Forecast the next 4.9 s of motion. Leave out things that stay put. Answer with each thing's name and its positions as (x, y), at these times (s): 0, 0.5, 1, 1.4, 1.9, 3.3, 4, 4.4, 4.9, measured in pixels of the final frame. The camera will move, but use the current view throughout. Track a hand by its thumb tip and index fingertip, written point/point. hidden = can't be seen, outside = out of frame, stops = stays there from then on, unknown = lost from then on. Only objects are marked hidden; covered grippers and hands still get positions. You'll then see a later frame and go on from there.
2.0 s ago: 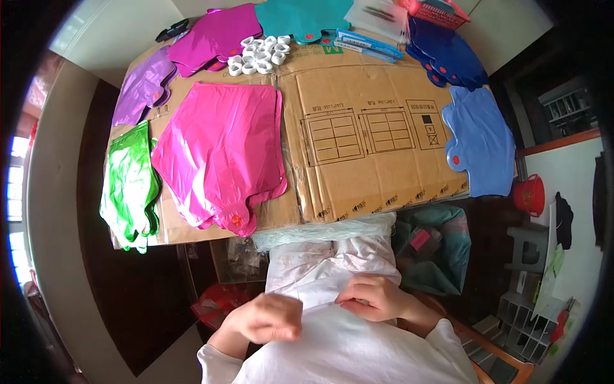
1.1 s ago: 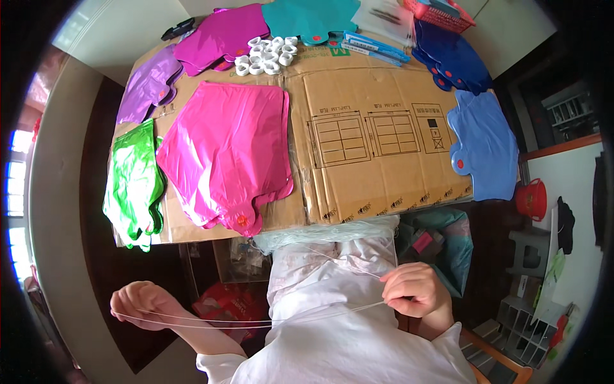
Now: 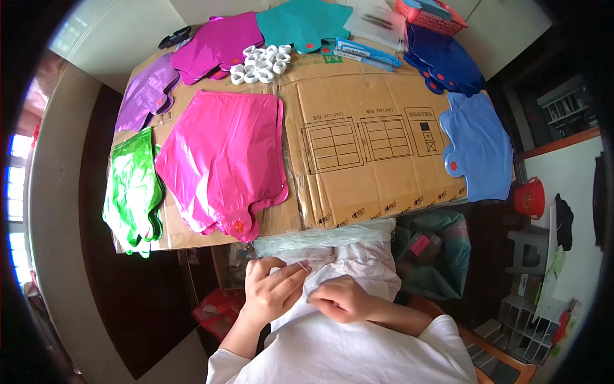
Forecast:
white ribbon strand wound into a coil: (305, 270) (315, 298) (302, 315) (287, 287) (199, 293) (226, 334) (367, 262) (387, 266) (402, 283)
left hand: (298, 279)/(306, 271) (311, 308)/(321, 302) (294, 319)/(301, 317) (285, 293)/(295, 288) (184, 298)/(184, 299) (211, 335)/(219, 337) (284, 239)/(288, 241) (282, 263)/(283, 263) (312, 286)/(315, 283)
right hand: (316, 301)/(312, 298) (320, 283)/(319, 282) (325, 294)/(326, 293) (306, 296)/(304, 295) (302, 285)/(302, 281) (371, 285)/(369, 284) (472, 284)/(471, 284) (514, 263)/(511, 265) (530, 259)/(533, 257)

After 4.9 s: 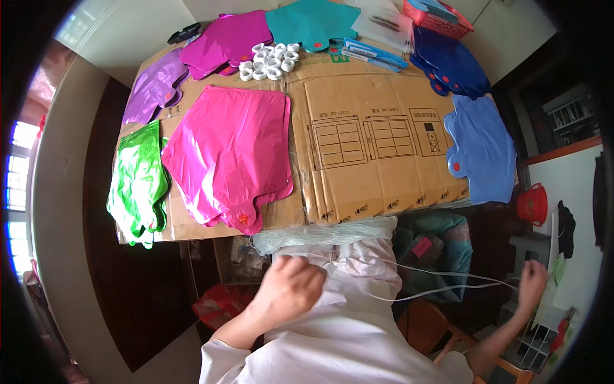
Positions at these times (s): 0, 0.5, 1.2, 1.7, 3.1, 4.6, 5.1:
white ribbon strand wound into a coil: (403, 283) (303, 281) (312, 290) (316, 292) (293, 303) (242, 275) (79, 339)
left hand: (314, 281)/(317, 279) (294, 282)/(294, 278) (306, 294)/(311, 292) (309, 294)/(317, 289) (297, 307)/(303, 305) (238, 275)/(245, 278) (73, 356)/(73, 356)
right hand: (530, 265)/(533, 263) (328, 299)/(321, 291) (330, 288)/(328, 285) (328, 294)/(327, 293) (319, 300)/(320, 300) (293, 261)/(287, 255) (282, 245)/(278, 242)

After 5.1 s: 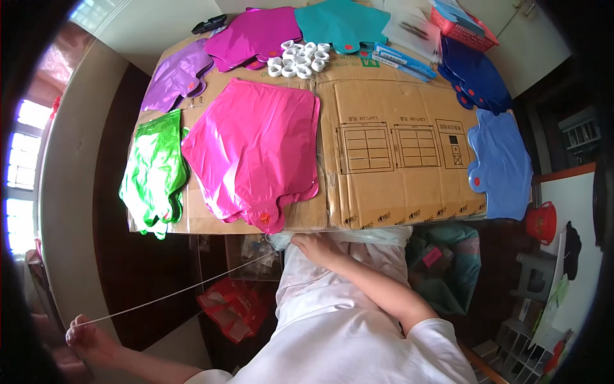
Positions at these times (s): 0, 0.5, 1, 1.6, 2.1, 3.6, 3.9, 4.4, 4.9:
white ribbon strand wound into a coil: (82, 324) (142, 289) (318, 307) (320, 298) (327, 290) (323, 284) (333, 270) (329, 263) (330, 272)
left hand: (72, 339)/(72, 339) (145, 292)/(145, 295) (308, 309)/(309, 302) (315, 298)/(324, 295) (318, 290)/(325, 288) (321, 292)/(332, 288) (329, 282)/(338, 273) (325, 275)/(337, 261) (331, 278)/(338, 279)
right hand: (297, 244)/(294, 241) (423, 249)/(421, 250) (327, 306)/(320, 286) (337, 278)/(334, 276) (343, 294)/(342, 291) (334, 283)/(332, 277) (339, 282)/(342, 278) (335, 276)/(338, 272) (336, 274)/(335, 267)

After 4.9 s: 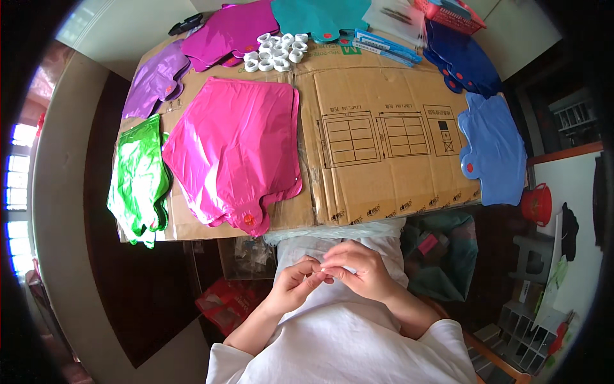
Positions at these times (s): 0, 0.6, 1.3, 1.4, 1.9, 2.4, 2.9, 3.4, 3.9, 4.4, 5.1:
white ribbon strand wound into a coil: (321, 270) (323, 275) (325, 280) (323, 276) (315, 222) (261, 75) (254, 74) stops
bundle of white ribbons: (334, 231) (334, 231) (334, 231) (334, 231) (334, 231) (334, 231) (313, 232) (326, 231) (316, 251) (318, 249) (312, 246)
left hand: (323, 275)/(330, 276) (318, 278)/(323, 279) (323, 286)/(317, 271) (321, 284)/(314, 269) (277, 244)/(265, 235) (265, 266)/(260, 261) (268, 244)/(264, 230) (275, 244)/(273, 227) (258, 251)/(259, 237) (294, 238)/(289, 231) (87, 295)/(95, 300)
right hand: (327, 272)/(326, 265) (332, 285)/(321, 272) (330, 285)/(334, 275) (328, 281)/(333, 274) (326, 216)/(328, 212) (261, 73)/(269, 67) (303, 232)/(281, 227) (377, 239)/(384, 205) (369, 269)/(370, 250) (339, 264)/(334, 244) (296, 282)/(289, 268)

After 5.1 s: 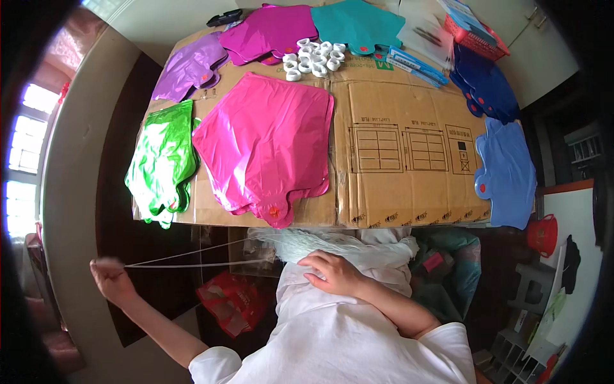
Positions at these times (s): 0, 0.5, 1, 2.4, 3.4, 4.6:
bundle of white ribbons: (328, 246) (342, 248) (342, 248) (342, 248) (342, 248) (347, 248)
white ribbon strand wound into a coil: (182, 263) (284, 292) (278, 267) (326, 294) (302, 296) (215, 255)
left hand: (93, 262)/(100, 268) (277, 301)/(267, 291) (162, 248)/(167, 243) (323, 298)/(324, 295) (306, 297)/(309, 296) (204, 257)/(206, 258)
right hand: (307, 279)/(302, 265) (302, 305)/(300, 300) (407, 279)/(409, 280) (340, 271)/(340, 269) (332, 287)/(332, 289) (308, 255)/(309, 251)

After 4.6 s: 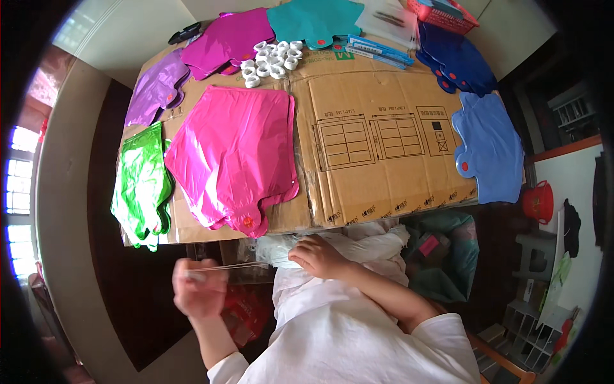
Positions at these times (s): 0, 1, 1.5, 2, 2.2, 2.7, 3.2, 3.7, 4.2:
white ribbon strand wound into a coil: (197, 276) (60, 330) (71, 347) (65, 351) hidden hidden (114, 293) (324, 304) (321, 261)
right hand: (293, 260)/(294, 255) (277, 249)/(275, 248) (168, 365)/(162, 364) unknown

